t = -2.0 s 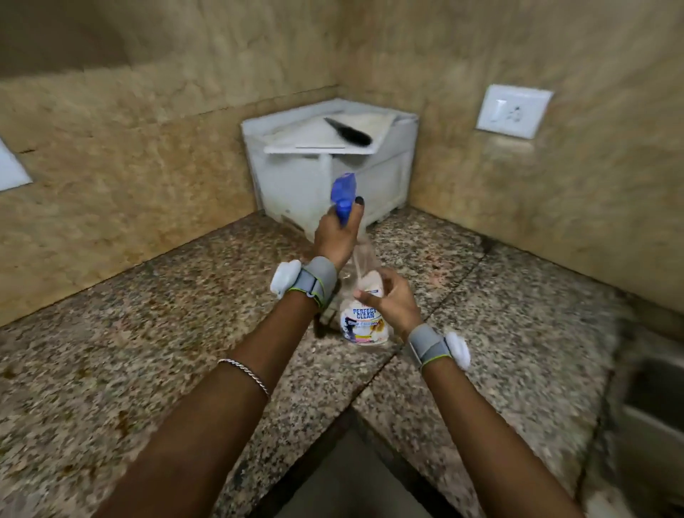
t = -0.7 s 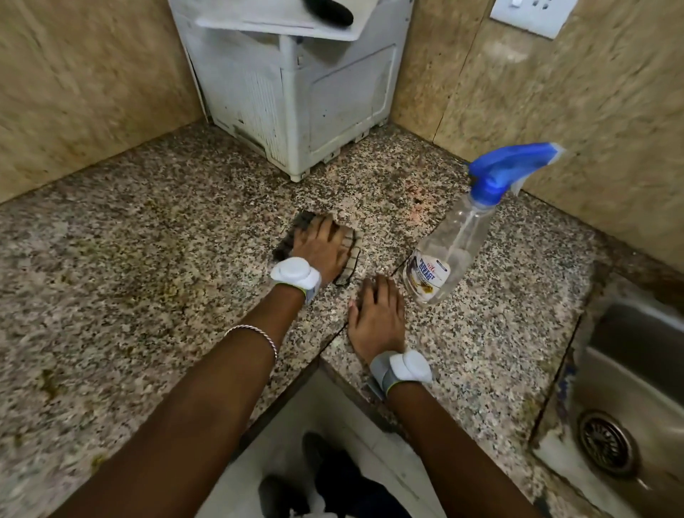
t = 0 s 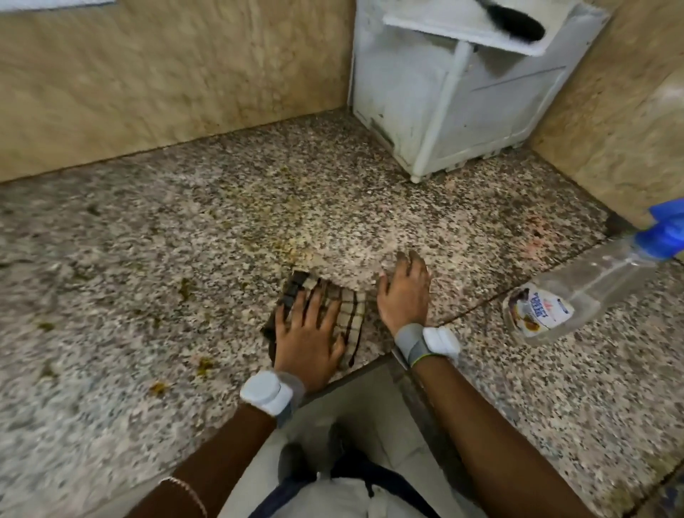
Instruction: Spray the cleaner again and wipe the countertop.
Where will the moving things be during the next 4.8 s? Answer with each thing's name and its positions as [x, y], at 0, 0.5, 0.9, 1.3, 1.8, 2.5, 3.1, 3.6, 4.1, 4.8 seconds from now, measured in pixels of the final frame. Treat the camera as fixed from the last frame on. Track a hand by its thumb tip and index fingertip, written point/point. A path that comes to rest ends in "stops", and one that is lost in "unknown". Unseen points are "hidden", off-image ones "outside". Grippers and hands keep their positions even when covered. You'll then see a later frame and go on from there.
checkered cloth: [315, 318] [295, 306] [296, 310] [295, 298] [289, 255] [274, 213] [283, 188] [295, 187] [285, 166] [278, 219]
left hand: [340, 340]/[330, 316] [321, 315]/[309, 281] [324, 322]/[314, 287] [325, 312]/[315, 277] [314, 262]/[301, 233] [304, 225]/[294, 200] [311, 204]/[304, 180] [319, 198]/[314, 175] [310, 174]/[301, 155] [307, 230]/[299, 203]
right hand: [382, 273]/[399, 254] [356, 280]/[369, 259] [356, 279]/[370, 258] [356, 279]/[370, 258] [348, 239]/[362, 220] [338, 218]/[350, 209] [338, 218]/[350, 206] [338, 216]/[349, 208] [337, 217]/[349, 206] [324, 212]/[339, 198]

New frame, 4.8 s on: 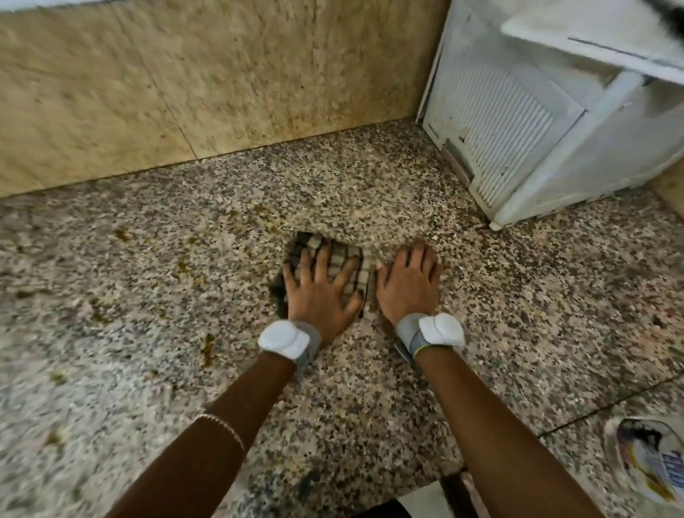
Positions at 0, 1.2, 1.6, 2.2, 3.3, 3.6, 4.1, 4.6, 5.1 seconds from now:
clear spray bottle with blue trigger: [654, 459] [654, 459] [654, 459] [654, 459] [654, 459] [654, 459] outside [512, 484] outside
checkered cloth: [323, 273] [299, 206] [302, 168] [301, 175] [389, 373] [389, 395] stops
left hand: [355, 283]/[348, 246] [327, 224]/[322, 196] [341, 177]/[332, 153] [327, 192]/[319, 168] [417, 379]/[423, 338] [505, 386]/[518, 352] outside outside/[580, 460] outside
right hand: [377, 261]/[397, 242] [359, 256]/[376, 239] [359, 257]/[376, 240] [358, 257]/[374, 242] [453, 336]/[456, 313] [517, 409]/[517, 382] outside outside/[509, 480] [299, 513]/[314, 462]

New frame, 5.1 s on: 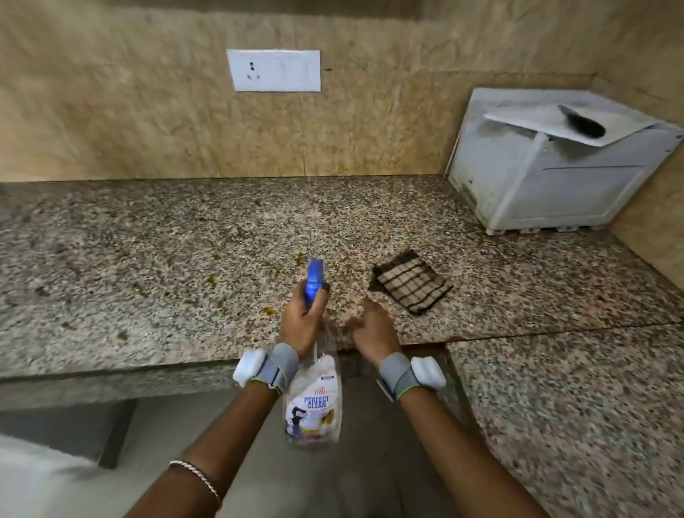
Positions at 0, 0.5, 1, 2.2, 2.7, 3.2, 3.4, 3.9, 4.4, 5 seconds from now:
clear spray bottle with blue trigger: [315, 358] [311, 416] [295, 417] [250, 356] [261, 336] [282, 311] [282, 298] [284, 272] [292, 251] [315, 218]
left hand: [328, 287]/[325, 293] [319, 340]/[317, 352] [291, 339]/[289, 349] [241, 272]/[246, 294] [260, 254]/[268, 277] [281, 235]/[286, 256] [272, 225]/[276, 246] [271, 201]/[276, 220] [285, 183]/[292, 204] [319, 153]/[322, 173]
right hand: [348, 312]/[358, 301] [339, 335]/[366, 312] [334, 329]/[366, 311] [326, 334]/[366, 313] [341, 296]/[363, 285] [344, 282]/[360, 265] [336, 279]/[355, 262] [334, 288]/[354, 272] [333, 287]/[353, 279] [345, 233]/[349, 231]

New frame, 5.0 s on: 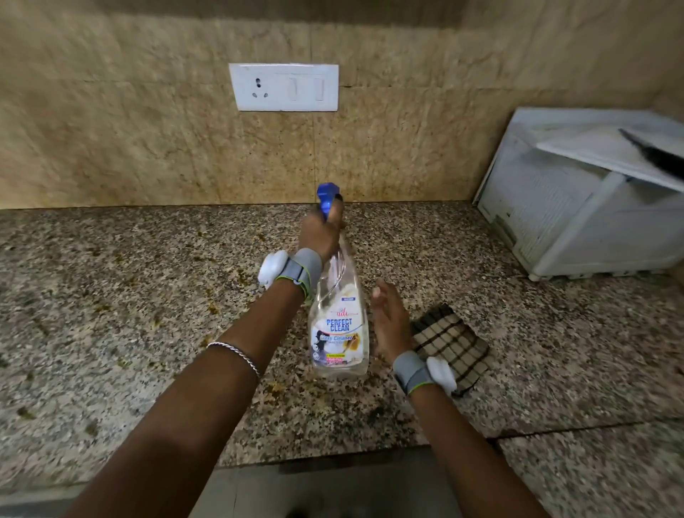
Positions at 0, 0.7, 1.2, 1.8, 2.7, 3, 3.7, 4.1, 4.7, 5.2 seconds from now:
clear spray bottle with blue trigger: [337, 285] [585, 313] [572, 344] stops
checkered cloth: [449, 345] [449, 345] [446, 345] [335, 368] [292, 350] [289, 345] [300, 371] [332, 306] [323, 333] [292, 335]
left hand: [341, 197]/[344, 221] [485, 289]/[477, 267] [483, 351]/[470, 321] [359, 391]/[349, 362] [317, 358]/[303, 327] [316, 366]/[302, 333] [334, 378]/[314, 346] [364, 325]/[347, 294] [349, 358]/[343, 327] [318, 354]/[310, 316]
right hand: [371, 293]/[374, 285] [545, 327]/[580, 334] [538, 386]/[561, 394] [410, 342]/[420, 330] [365, 344]/[379, 327] [366, 345]/[379, 326] [390, 348]/[406, 332] [391, 348]/[406, 335] [390, 347]/[408, 330] [355, 331]/[371, 313]

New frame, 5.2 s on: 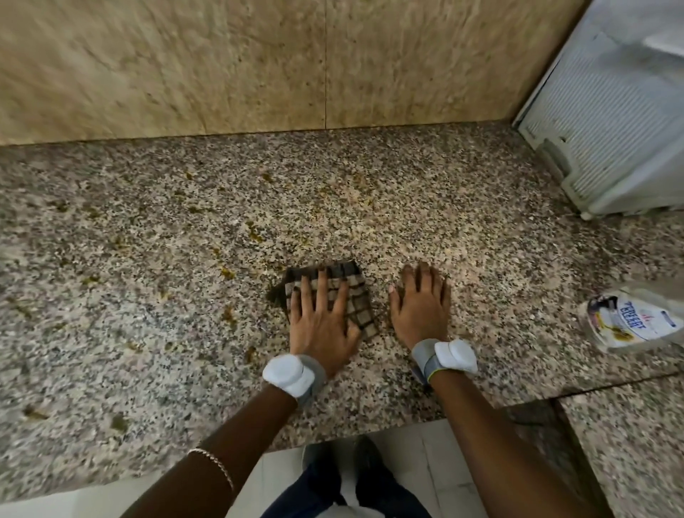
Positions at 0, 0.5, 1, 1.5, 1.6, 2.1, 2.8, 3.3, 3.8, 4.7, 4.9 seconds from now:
checkered cloth: [325, 299] [324, 258] [339, 217] [358, 204] [361, 199] [358, 212] [330, 184] [322, 153] [332, 143] [333, 183] [337, 154]
left hand: [358, 319]/[343, 276] [355, 269]/[342, 234] [369, 234]/[354, 206] [386, 220]/[376, 193] [389, 215]/[378, 189] [383, 233]/[370, 206] [357, 194]/[344, 170] [348, 160]/[338, 140] [349, 151]/[340, 132] [356, 189]/[345, 167] [361, 160]/[348, 141]
right hand: [394, 289]/[409, 267] [390, 286]/[408, 264] [414, 227]/[428, 208] [411, 230]/[422, 215] [412, 229]/[422, 215] [411, 227]/[424, 209] [399, 214]/[412, 202] stops

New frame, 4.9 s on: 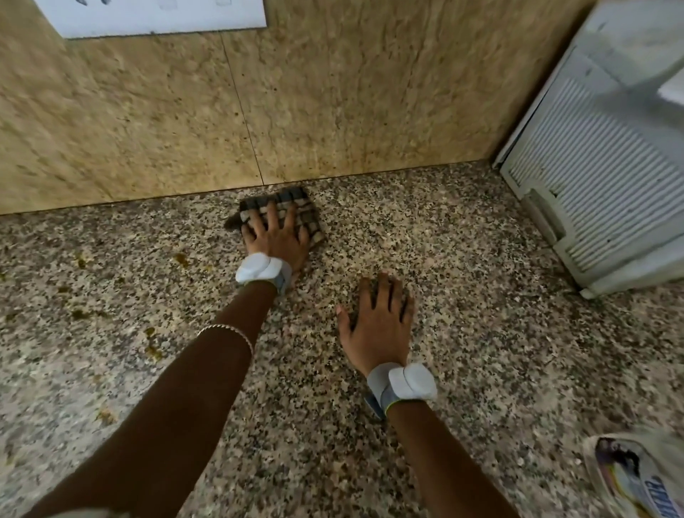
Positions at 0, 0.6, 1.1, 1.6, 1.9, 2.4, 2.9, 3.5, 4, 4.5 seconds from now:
clear spray bottle with blue trigger: [643, 475] [643, 475] [643, 475] [643, 475] [643, 475] [643, 475] [643, 475] outside outside outside
checkered cloth: [277, 218] [326, 192] [318, 214] [280, 356] [290, 382] outside outside stops
left hand: [306, 225]/[291, 200] [355, 200]/[342, 174] [343, 229]/[336, 201] [313, 363]/[302, 319] [329, 379]/[319, 332] outside/[304, 479] outside/[486, 497] outside outside outside
right hand: [341, 304]/[367, 282] [341, 303]/[368, 283] [341, 304]/[367, 279] [343, 307]/[367, 276] [359, 323]/[378, 300] [348, 478]/[360, 435] outside/[550, 497] outside outside/[611, 502] outside

